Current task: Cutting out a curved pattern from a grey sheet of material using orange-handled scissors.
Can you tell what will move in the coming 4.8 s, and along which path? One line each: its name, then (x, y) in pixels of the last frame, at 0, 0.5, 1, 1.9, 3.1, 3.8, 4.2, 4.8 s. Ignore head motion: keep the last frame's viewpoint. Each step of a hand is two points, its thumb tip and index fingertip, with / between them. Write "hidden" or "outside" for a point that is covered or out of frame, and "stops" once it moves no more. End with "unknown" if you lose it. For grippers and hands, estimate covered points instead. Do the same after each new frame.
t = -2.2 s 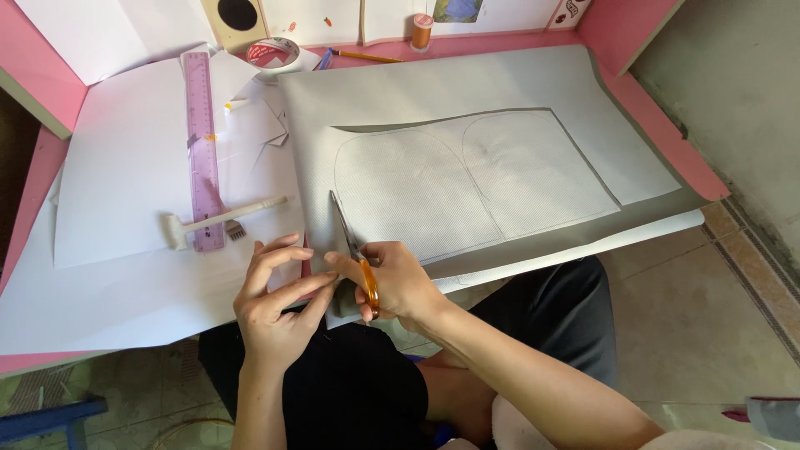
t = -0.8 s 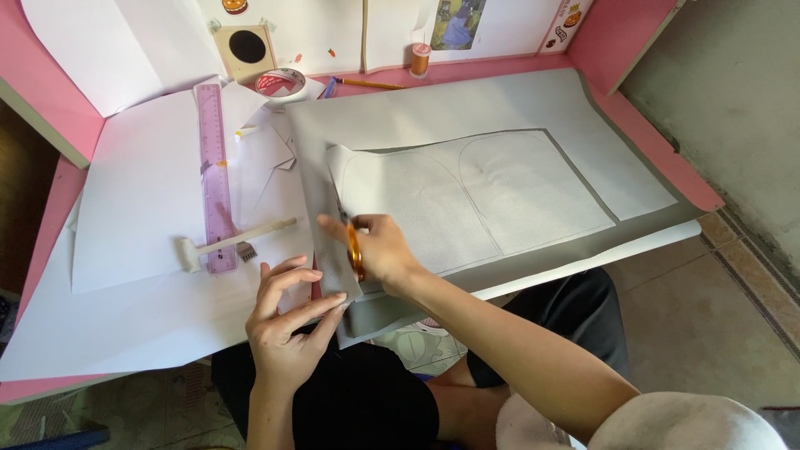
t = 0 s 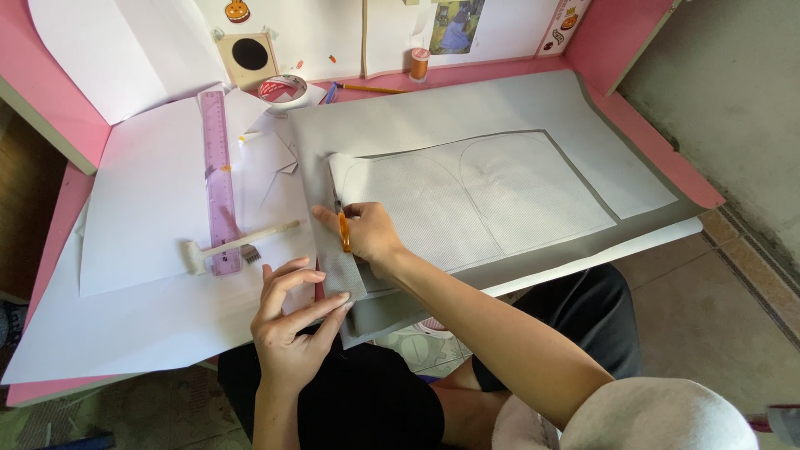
orange-handled scissors: (341, 216) (343, 210) (506, 235) (554, 315) (539, 300) (553, 280) (537, 252) (530, 257)
left hand: (345, 298)/(346, 296) (350, 298)/(352, 296) (364, 306)/(359, 307) (497, 266)/(498, 264) (506, 262)/(507, 255) (499, 261)/(502, 259) stops
right hand: (312, 208)/(347, 230) (313, 206)/(340, 228) (477, 241)/(485, 240) (541, 322)/(542, 335) (518, 306)/(530, 320) (544, 272)/(547, 310) (512, 246)/(546, 280) (501, 254)/(530, 280)

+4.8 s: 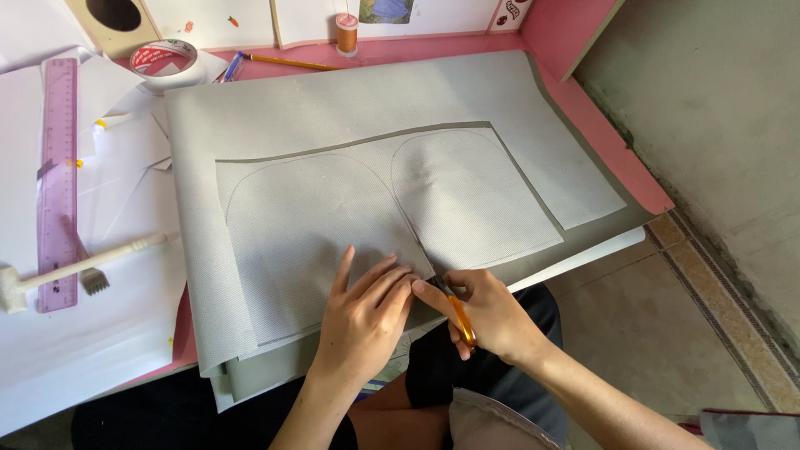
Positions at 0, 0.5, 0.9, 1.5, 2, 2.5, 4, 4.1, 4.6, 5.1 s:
orange-handled scissors: (444, 288) (444, 286) (439, 258) (428, 252) (427, 253) (416, 225) (411, 206) (411, 200) (406, 205) (404, 198)
right hand: (410, 284)/(443, 315) (416, 297)/(450, 321) (416, 250)/(456, 290) (394, 250)/(429, 282) (394, 254)/(424, 288) (388, 223)/(438, 253) (375, 196)/(424, 225) (374, 188)/(424, 220) (372, 201)/(421, 220) (369, 198)/(411, 214)

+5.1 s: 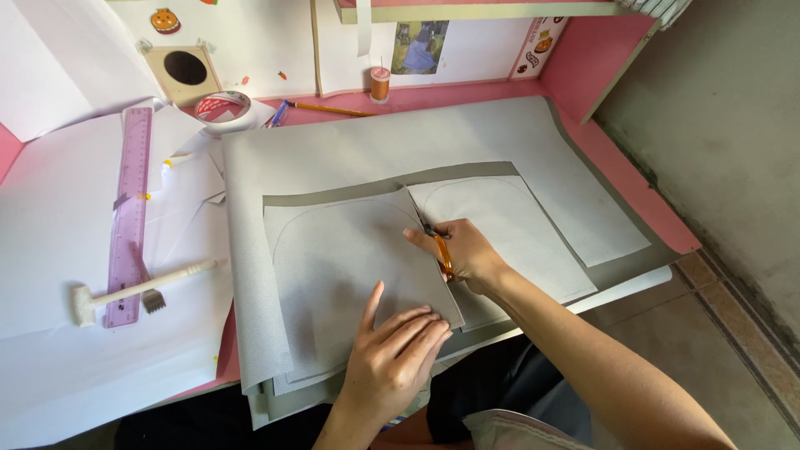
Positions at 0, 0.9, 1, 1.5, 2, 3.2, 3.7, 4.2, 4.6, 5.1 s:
orange-handled scissors: (432, 234) (543, 145) (560, 125) (453, 164) (465, 164) (461, 168) (440, 184) (434, 190) stops
grey fabric piece with a wide arch outline: (354, 276) (466, 205) (485, 189) (387, 197) (334, 171) (327, 186) (286, 108) (279, 118) (288, 124) (287, 123)
left hand: (448, 328)/(446, 326) (362, 179)/(322, 186) (364, 187)/(372, 191) (364, 193)/(339, 188) (304, 149)/(275, 129) (319, 194)/(277, 193) (263, 147)/(232, 100) (267, 146)/(231, 103) (276, 151)/(244, 104) (274, 151)/(234, 99)
right hand: (400, 233)/(439, 248) (502, 176)/(510, 151) (515, 153)/(518, 132) (429, 179)/(438, 165) (438, 171)/(443, 166) (435, 179)/(438, 167) (433, 194)/(421, 201) (426, 207)/(428, 211) (424, 212)/(424, 211) (419, 214)/(430, 213)

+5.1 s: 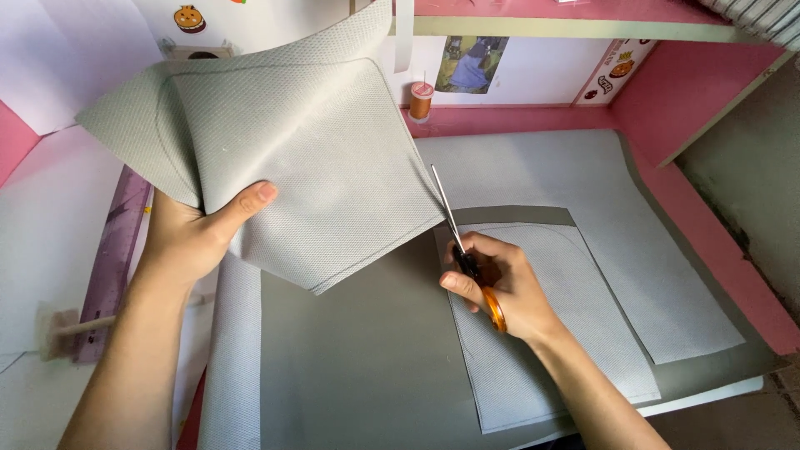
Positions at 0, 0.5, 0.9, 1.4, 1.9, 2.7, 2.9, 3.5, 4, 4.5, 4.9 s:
grey fabric piece with a wide arch outline: (285, 155) (278, 154) (278, 155) (282, 158) (287, 153) (304, 162) stops
left hand: (269, 186)/(229, 119) (263, 184)/(235, 123) (260, 182)/(226, 113) (260, 182)/(223, 113) (266, 183)/(233, 124) (276, 191)/(254, 134) (275, 188)/(254, 134) (271, 188)/(248, 131) (264, 187)/(243, 134) (262, 186)/(244, 133) (268, 186)/(251, 134)
right hand: (440, 278)/(455, 276) (433, 280)/(455, 283) (431, 282)/(462, 288) (427, 280)/(463, 289) (456, 293)/(464, 287) (461, 288)/(451, 273) (480, 275)/(455, 268) (445, 292)/(445, 281) (436, 288)/(444, 279) (434, 286)/(446, 276) (440, 282)/(446, 279)

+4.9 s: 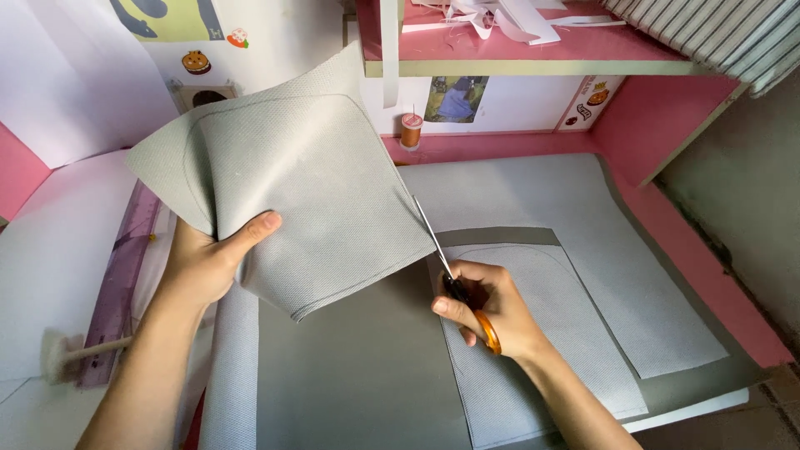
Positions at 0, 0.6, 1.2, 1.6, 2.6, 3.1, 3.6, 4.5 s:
grey fabric piece with a wide arch outline: (295, 189) (327, 215) (327, 218) (329, 216) (343, 228) (355, 242) (357, 244) (352, 232)
left hand: (266, 215)/(250, 168) (301, 224)/(291, 172) (297, 226)/(290, 180) (294, 231)/(288, 187) (308, 246)/(302, 200) (314, 254)/(313, 210) (313, 251)/(315, 206) (322, 236)/(304, 187)

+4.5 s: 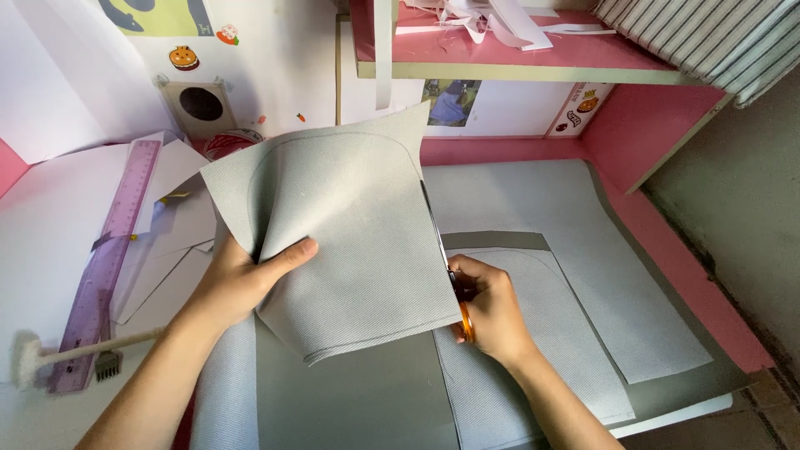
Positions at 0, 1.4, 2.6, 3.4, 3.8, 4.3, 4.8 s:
grey fabric piece with a wide arch outline: (342, 234) (345, 243) (347, 246) (343, 246) (340, 245) (336, 252) (345, 263)
left hand: (312, 237)/(295, 187) (312, 234)/(298, 192) (313, 233)/(304, 197) (310, 235)/(302, 197) (306, 238)/(292, 193) (309, 240)/(296, 194) (323, 247)/(310, 204)

